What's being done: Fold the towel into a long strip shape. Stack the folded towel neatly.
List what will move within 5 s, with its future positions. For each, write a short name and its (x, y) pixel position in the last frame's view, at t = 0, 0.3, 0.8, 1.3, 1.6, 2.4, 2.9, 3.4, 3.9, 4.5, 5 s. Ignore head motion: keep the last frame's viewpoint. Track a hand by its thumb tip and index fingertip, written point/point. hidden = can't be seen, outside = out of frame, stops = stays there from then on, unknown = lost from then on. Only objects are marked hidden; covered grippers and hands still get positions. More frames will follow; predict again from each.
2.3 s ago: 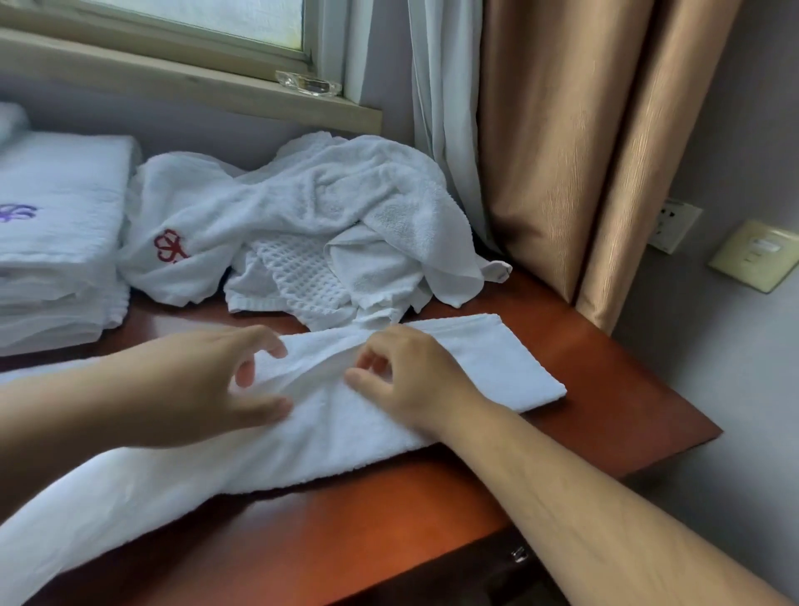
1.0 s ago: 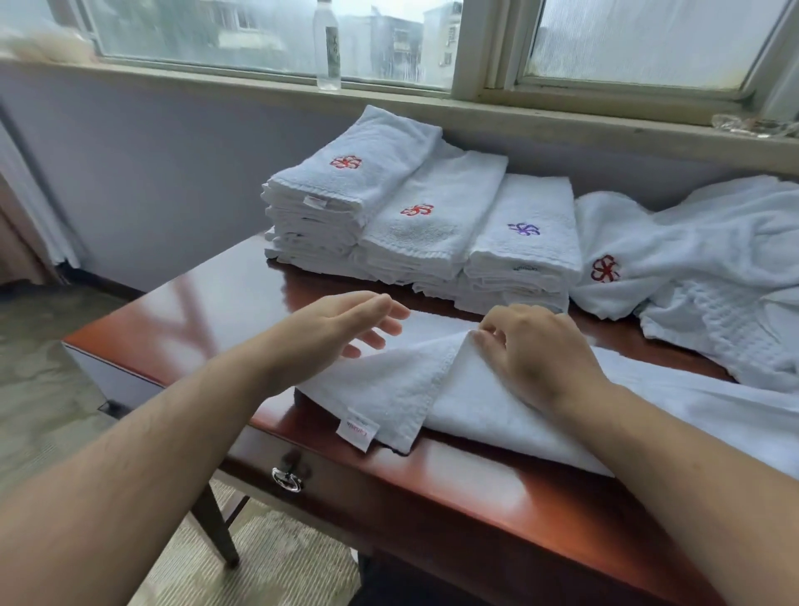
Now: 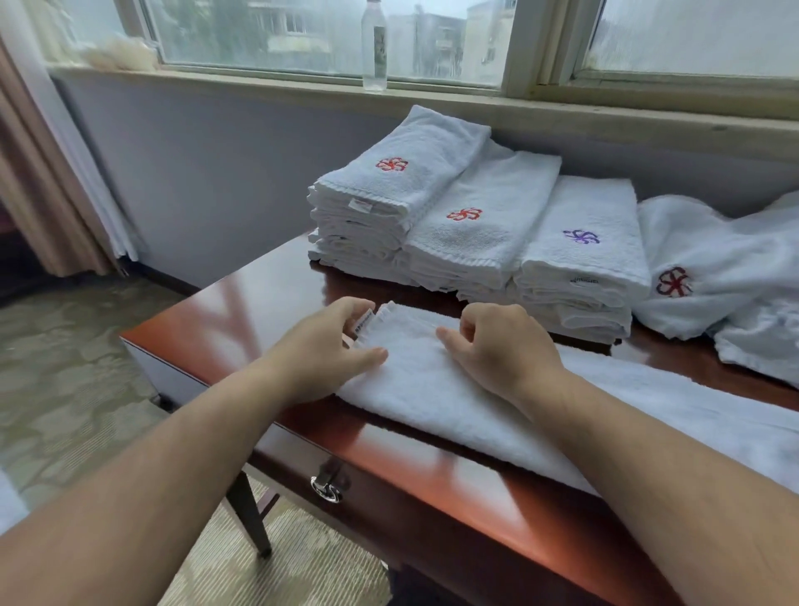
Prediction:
white towel with dark blue flower logo: (649, 412) (674, 425) (727, 445) (737, 492) outside outside outside outside outside (625, 314) (655, 169)
left hand: (386, 351)/(377, 306) (399, 344)/(359, 336) (407, 339)/(406, 337) (585, 267)/(573, 225) outside outside outside (761, 435)/(665, 401) (772, 350)/(767, 317) (554, 171)/(509, 136) (584, 190)/(584, 191)
right hand: (441, 326)/(470, 345) (459, 363)/(462, 376) (471, 373)/(464, 379) (660, 278)/(582, 334) outside outside outside outside outside (663, 228)/(631, 234) (725, 46)/(699, 67)

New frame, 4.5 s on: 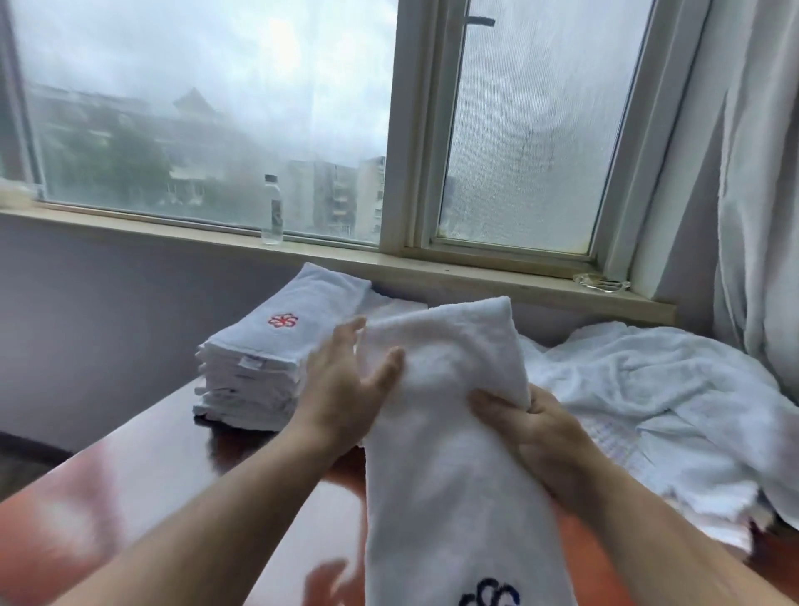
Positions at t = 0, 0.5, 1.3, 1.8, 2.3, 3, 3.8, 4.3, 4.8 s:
white towel with dark blue flower logo: (456, 469) (474, 342) (457, 372) (456, 380) (449, 364) stops
white waffle-textured towel: (612, 444) (612, 444) (612, 444) (612, 444) (612, 444) (612, 444) (616, 457) (621, 475) (646, 512)
crumpled white towel with red flower logo: (662, 381) (662, 381) (662, 381) (662, 381) (662, 381) (662, 381) (662, 381) (662, 381) (637, 380)
left hand: (400, 351)/(369, 319) (432, 352)/(434, 349) (414, 347)/(399, 332) (423, 359)/(413, 337) (423, 360)/(410, 344) (595, 420)/(594, 438) (586, 404)/(585, 408) (600, 411)/(608, 414) (568, 384)/(581, 392)
right hand: (473, 395)/(459, 395) (499, 260)/(489, 269) (478, 319)/(492, 309) (433, 320)/(434, 316) (471, 367)/(470, 371) (650, 444)/(647, 441) (662, 429)/(649, 458) (690, 410)/(619, 414) (630, 459)/(621, 441)

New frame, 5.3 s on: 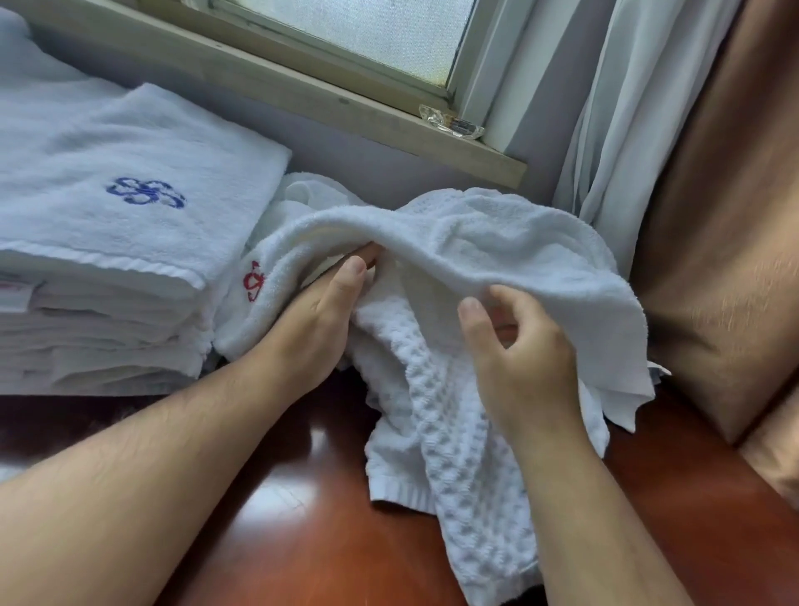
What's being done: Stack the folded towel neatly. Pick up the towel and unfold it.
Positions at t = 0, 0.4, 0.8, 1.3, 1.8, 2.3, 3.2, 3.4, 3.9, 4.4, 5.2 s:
white waffle-textured towel: (443, 431) (428, 421) (453, 390) (470, 405) (446, 404) (489, 409) (447, 429) (443, 407) (465, 484) (453, 479) (408, 470)
crumpled white towel with red flower logo: (462, 250) (464, 248) (461, 236) (468, 239) (474, 227) (466, 227) (475, 243) (485, 228) (478, 233) (471, 239) (472, 229)
left hand: (361, 249)/(406, 234) (350, 248)/(396, 230) (371, 265)/(404, 235) (428, 343)/(401, 224) (404, 256)/(432, 243) (398, 249)/(414, 237) (381, 285)/(374, 225) (367, 230)/(389, 200) (387, 362)/(403, 334) (355, 321)/(360, 272) (312, 269)/(337, 253)
right hand: (460, 304)/(484, 285) (406, 331)/(422, 323) (496, 295)/(469, 309) (489, 310)/(469, 314) (443, 302)/(450, 298) (542, 315)/(510, 311) (437, 318)/(456, 305) (448, 252)/(396, 270) unknown

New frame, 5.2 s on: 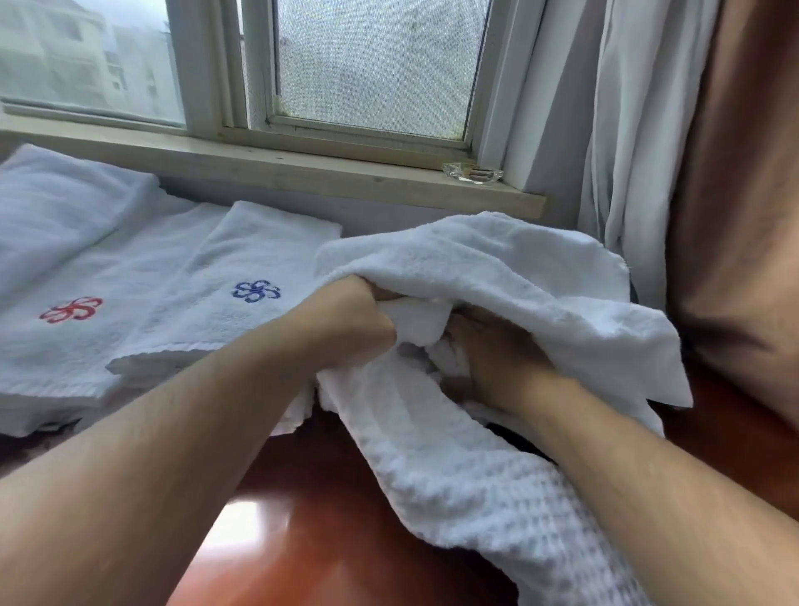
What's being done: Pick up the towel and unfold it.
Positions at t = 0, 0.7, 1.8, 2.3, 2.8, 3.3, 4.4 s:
white waffle-textured towel: (468, 481) (476, 547) outside outside (562, 466) (553, 400) (458, 548)
crumpled white towel with red flower logo: (499, 269) (512, 311) (503, 317) (503, 317) (501, 305) (500, 284) (532, 349)
left hand: (373, 330)/(390, 313) (440, 393)/(406, 400) (461, 508)/(432, 416) (467, 518)/(413, 438) (466, 448)/(447, 318) (484, 369)/(441, 290) (390, 531)/(371, 432)
right hand: (424, 356)/(425, 337) (508, 374)/(522, 413) (463, 479)/(495, 493) outside/(479, 567) (552, 420)/(520, 400) (548, 365)/(530, 352) (503, 445)/(510, 450)

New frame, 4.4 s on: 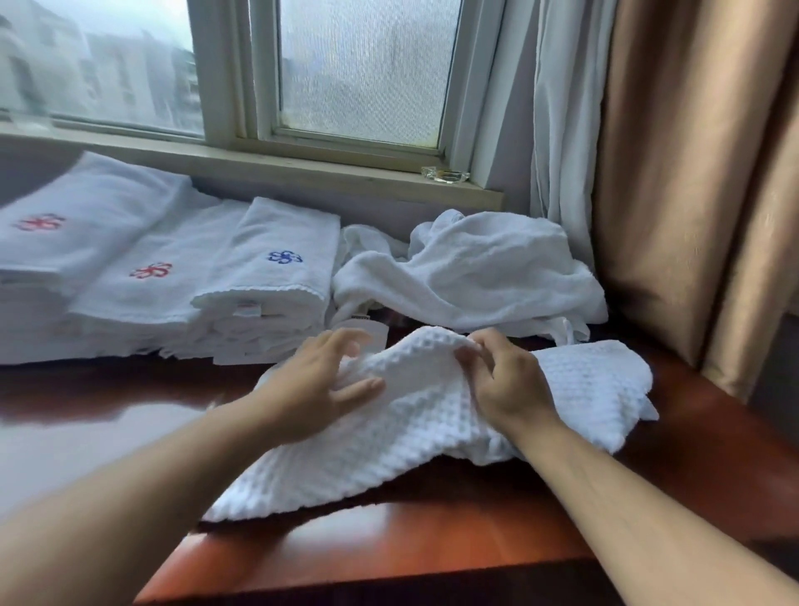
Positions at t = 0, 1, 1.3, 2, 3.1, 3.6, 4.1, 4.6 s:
white waffle-textured towel: (431, 406) (389, 442) (357, 402) (351, 395) (385, 453) (383, 477) (384, 445) (380, 409)
left hand: (388, 384)/(372, 343) (317, 424)/(290, 437) (251, 306)/(282, 319) (194, 335)/(225, 333) (354, 393)/(324, 433) (436, 429)/(424, 398) (397, 362)/(388, 371) (357, 323)/(347, 329)
right hand: (459, 345)/(464, 351) (416, 436)/(412, 404) (372, 338)/(385, 318) (317, 350)/(345, 375) (457, 392)/(471, 413) (586, 394)/(567, 393) unknown

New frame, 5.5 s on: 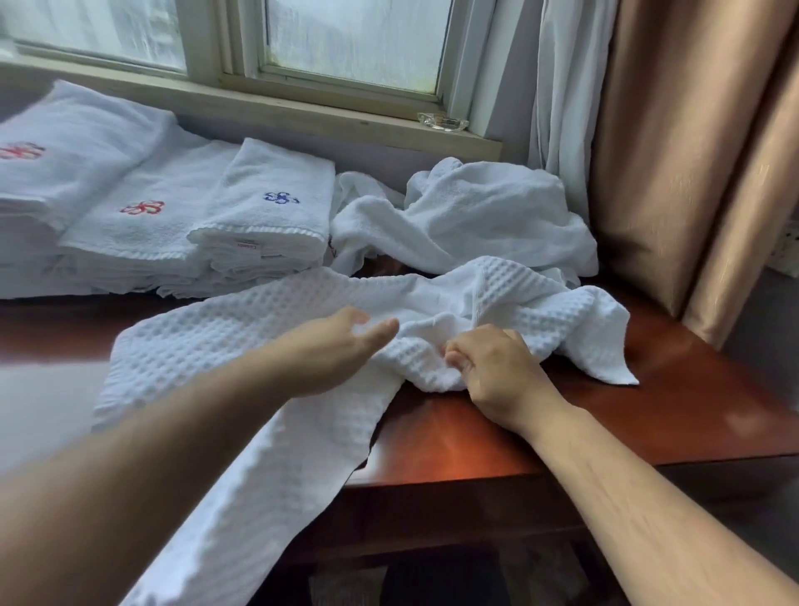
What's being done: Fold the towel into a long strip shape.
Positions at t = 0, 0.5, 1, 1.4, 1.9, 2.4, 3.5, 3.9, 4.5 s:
white waffle-textured towel: (362, 369) (369, 362) (372, 388) (382, 407) (400, 429) (447, 423) (432, 410) (424, 412) (329, 426)
left hand: (398, 323)/(371, 335) (364, 431)/(355, 319) (378, 373)/(359, 345) (356, 418)/(344, 344) (462, 333)/(468, 302) (498, 355)/(473, 313) (453, 319)/(432, 312) (435, 312)/(413, 323) (277, 316)/(258, 298)
right hand: (446, 351)/(444, 357) (459, 301)/(457, 316) (415, 343)/(421, 350) (422, 338)/(437, 324) (540, 324)/(534, 300) (546, 300)/(568, 321) (504, 298)/(528, 294) (511, 305)/(536, 307) (340, 292)/(348, 296)

